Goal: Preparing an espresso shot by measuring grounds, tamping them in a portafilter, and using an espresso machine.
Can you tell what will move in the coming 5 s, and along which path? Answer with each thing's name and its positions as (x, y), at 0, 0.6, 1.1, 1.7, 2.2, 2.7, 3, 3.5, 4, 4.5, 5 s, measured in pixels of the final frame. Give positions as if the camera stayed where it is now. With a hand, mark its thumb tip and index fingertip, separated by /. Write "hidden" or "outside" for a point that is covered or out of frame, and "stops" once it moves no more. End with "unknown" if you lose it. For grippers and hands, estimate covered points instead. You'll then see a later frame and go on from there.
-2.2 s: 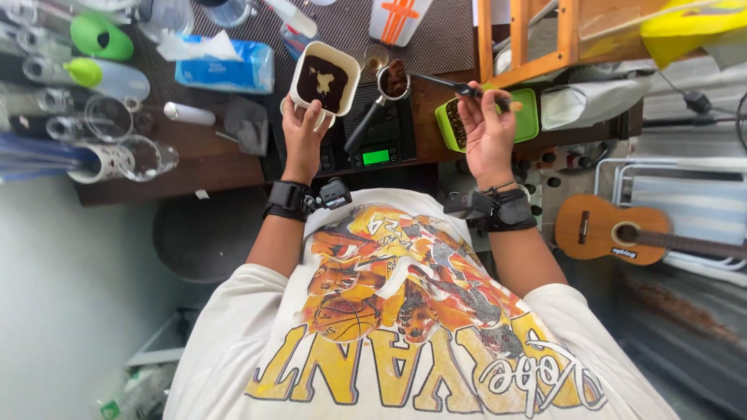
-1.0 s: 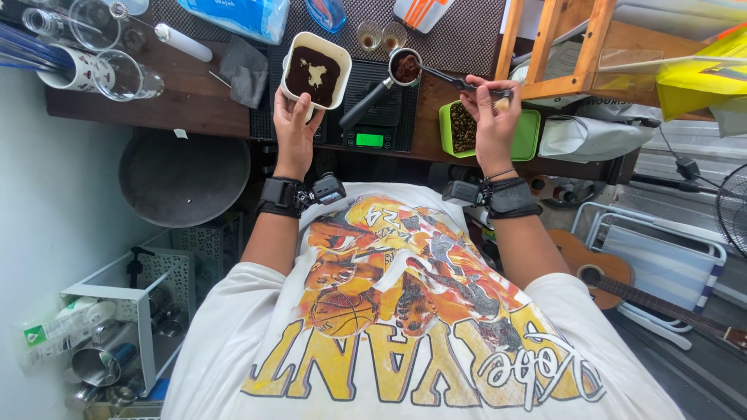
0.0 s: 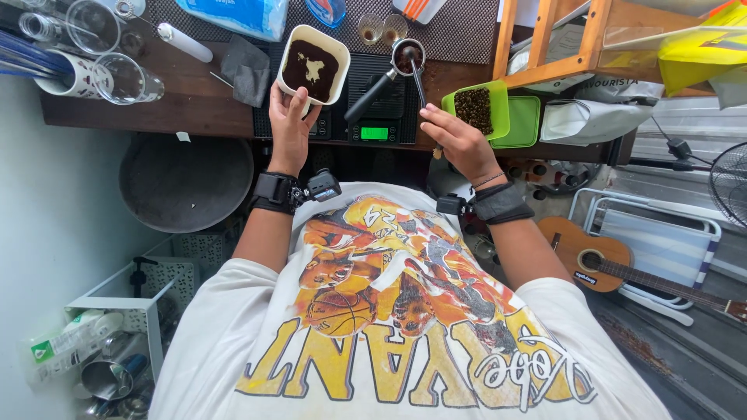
square white coffee grounds container: (313, 65) (312, 66) (328, 69) (361, 82) (359, 79) (371, 71) (372, 70) (343, 49) (339, 43) (331, 51) (331, 72)
black coffee scoop with brush end: (421, 98) (418, 103) (473, 85) (416, 97) (420, 105) (416, 92) (424, 86) (463, 90) (445, 95) (422, 97) (430, 100)
left hand: (302, 91)/(293, 73) (300, 90)/(293, 70) (320, 94)/(305, 70) (355, 112)/(330, 65) (354, 113)/(328, 60) (369, 104)/(339, 54) (368, 98)/(345, 53) (333, 73)/(316, 45) (328, 66)/(315, 37) (325, 74)/(311, 51) (329, 98)/(307, 74)
right hand: (437, 132)/(424, 125) (428, 145)/(412, 135) (510, 109)/(513, 98) (437, 106)/(445, 99) (432, 116)/(438, 112) (444, 92)/(439, 90) (457, 92)/(451, 89) (489, 106)/(487, 101) (460, 110)/(463, 107) (444, 135)/(427, 125) (450, 138)/(435, 130)

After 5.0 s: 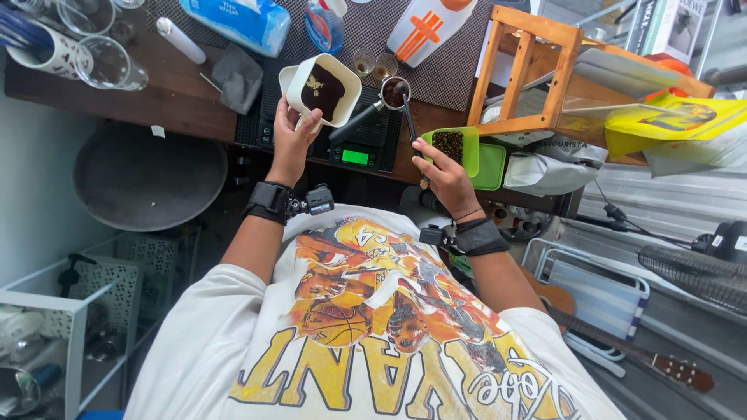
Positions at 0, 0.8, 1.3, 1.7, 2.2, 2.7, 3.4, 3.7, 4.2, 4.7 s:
square white coffee grounds container: (323, 90) (363, 118) (354, 101) (340, 99) (327, 88) (313, 87) (307, 100) (309, 99) (306, 94) (306, 90)
black coffee scoop with brush end: (412, 131) (416, 149) (397, 138) (374, 121) (399, 122) (444, 118) (450, 109) (444, 109) (423, 124) (414, 129)
left hand: (317, 113)/(299, 88) (354, 137)/(340, 98) (352, 133)/(318, 66) (337, 130)/(313, 67) (314, 107)/(300, 68) (305, 106)/(286, 76) (302, 121)/(282, 96) (304, 120)/(282, 92) (299, 113)/(279, 87) (298, 108)/(281, 81)
right hand: (427, 168)/(414, 158) (426, 163)/(427, 154) (412, 141)/(414, 139) (403, 127)/(399, 125) (431, 138)/(426, 134) (472, 132)/(467, 128) (478, 117)/(476, 115) (469, 116)/(466, 116) (436, 144)/(438, 139) (430, 168)/(419, 153)

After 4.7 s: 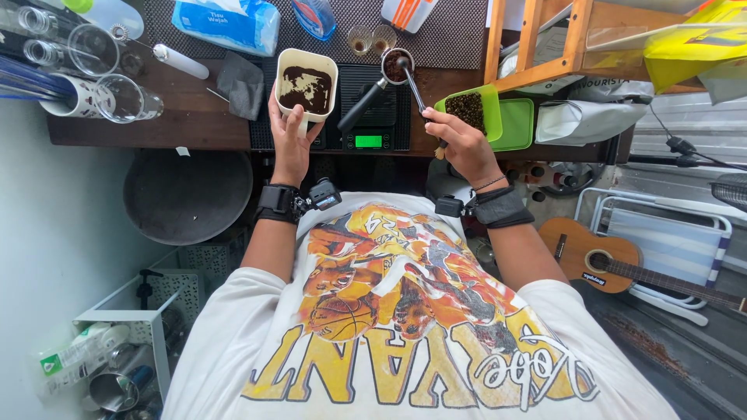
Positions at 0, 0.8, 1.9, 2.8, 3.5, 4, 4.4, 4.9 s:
square white coffee grounds container: (305, 85) (306, 83) (324, 80) (320, 56) (312, 69) (307, 75) stops
black coffee scoop with brush end: (420, 103) (437, 100) (362, 107) (374, 81) (447, 81) (456, 96) (455, 95) (457, 87)
left hand: (299, 107)/(280, 81) (301, 107)/(280, 79) (325, 120)/(282, 49) (336, 98)/(268, 34) (317, 99)/(280, 59) (312, 105)/(276, 67) stops
right hand: (445, 141)/(429, 128) (448, 125)/(448, 121) (388, 131)/(376, 127) (404, 82)/(401, 79) (482, 88)/(477, 85) (488, 104)/(485, 103) (485, 102)/(481, 102) (488, 97)/(482, 94)

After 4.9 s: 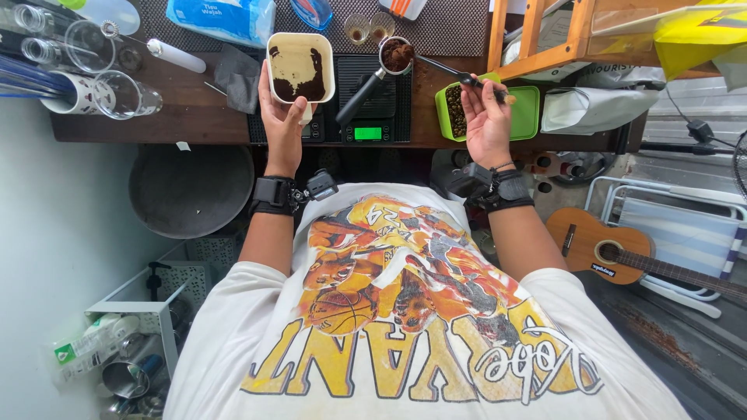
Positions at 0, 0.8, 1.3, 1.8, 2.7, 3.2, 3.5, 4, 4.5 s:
square white coffee grounds container: (299, 69) (292, 74) (294, 74) (295, 72) (293, 75) (297, 74) (297, 75) (305, 81) (326, 86)
black coffee scoop with brush end: (460, 76) (448, 73) (452, 77) (448, 77) (452, 72) (437, 86) (418, 95) (463, 73) (373, 102)
left hand: (305, 99)/(269, 61) (299, 102)/(262, 67) (300, 104)/(263, 68) (301, 102)/(264, 65) (299, 105)/(263, 68) (301, 104)/(266, 68) (301, 105)/(266, 71) (311, 111)/(270, 63) (329, 124)/(290, 60)
right hand: (492, 85)/(486, 83) (477, 81)/(473, 79) (484, 84)/(477, 82) (478, 83)/(475, 80) (482, 79)/(481, 78) (453, 94)/(458, 92) (434, 123)/(427, 115) (497, 79)/(495, 76) (393, 106)/(395, 102)

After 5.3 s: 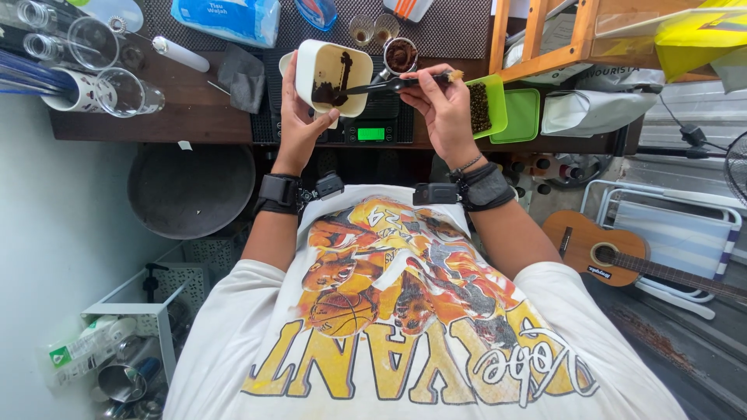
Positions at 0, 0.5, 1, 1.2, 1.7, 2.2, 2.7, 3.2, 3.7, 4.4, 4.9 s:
square white coffee grounds container: (333, 78) (317, 67) (314, 71) (307, 72) (310, 71) (310, 71) (308, 74) (312, 85) (306, 82) (300, 71) (299, 73)
black coffee scoop with brush end: (390, 84) (462, 71) (444, 60) (447, 64) (450, 68) (428, 92) (448, 79) (363, 98) (345, 93) (453, 73) (441, 84)
left hand: (341, 115)/(297, 54) (320, 97)/(284, 55) (318, 101)/(282, 61) (312, 101)/(275, 63) (315, 99)/(278, 61) (314, 100)/(279, 61) (314, 104)/(274, 61) (319, 116)/(279, 60) (312, 117)/(272, 55) (301, 96)/(271, 66) (301, 98)/(271, 69)
right hand: (425, 74)/(420, 76) (499, 79)/(491, 76) (475, 65)/(470, 63) (476, 69)/(472, 68) (478, 72)/(474, 70) (440, 107)/(445, 101) (472, 88)/(481, 83) (386, 101)/(392, 94) (370, 86)/(371, 85) (487, 82)/(484, 79) (449, 93)/(457, 90)

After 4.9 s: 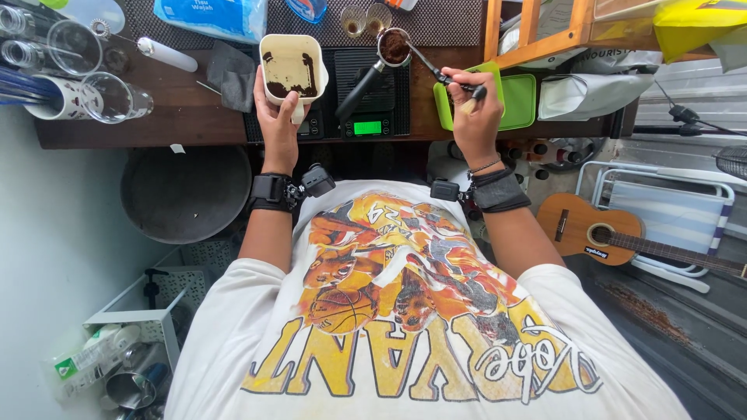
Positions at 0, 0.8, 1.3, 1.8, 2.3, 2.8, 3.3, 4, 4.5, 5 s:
square white coffee grounds container: (292, 69) (275, 61) (280, 61) (278, 72) stops
black coffee scoop with brush end: (439, 75) (310, 79) (296, 85) stops
left hand: (295, 95)/(262, 66) (285, 87)/(275, 77) (282, 85)/(265, 76) (291, 91)/(264, 76) (282, 87)/(252, 76) (281, 87)/(254, 79) (269, 85)/(247, 79) (251, 91)/(242, 85) (246, 94)/(240, 88) (246, 96)/(242, 91)
right hand: (447, 83)/(455, 80) (334, 89)/(328, 65) (367, 101)/(363, 77) (381, 97)/(380, 91) (391, 51)/(399, 21) (377, 64)/(376, 42) (429, 61)/(429, 65) (411, 78)/(419, 49) (411, 78)/(414, 40) (408, 74)/(414, 33)

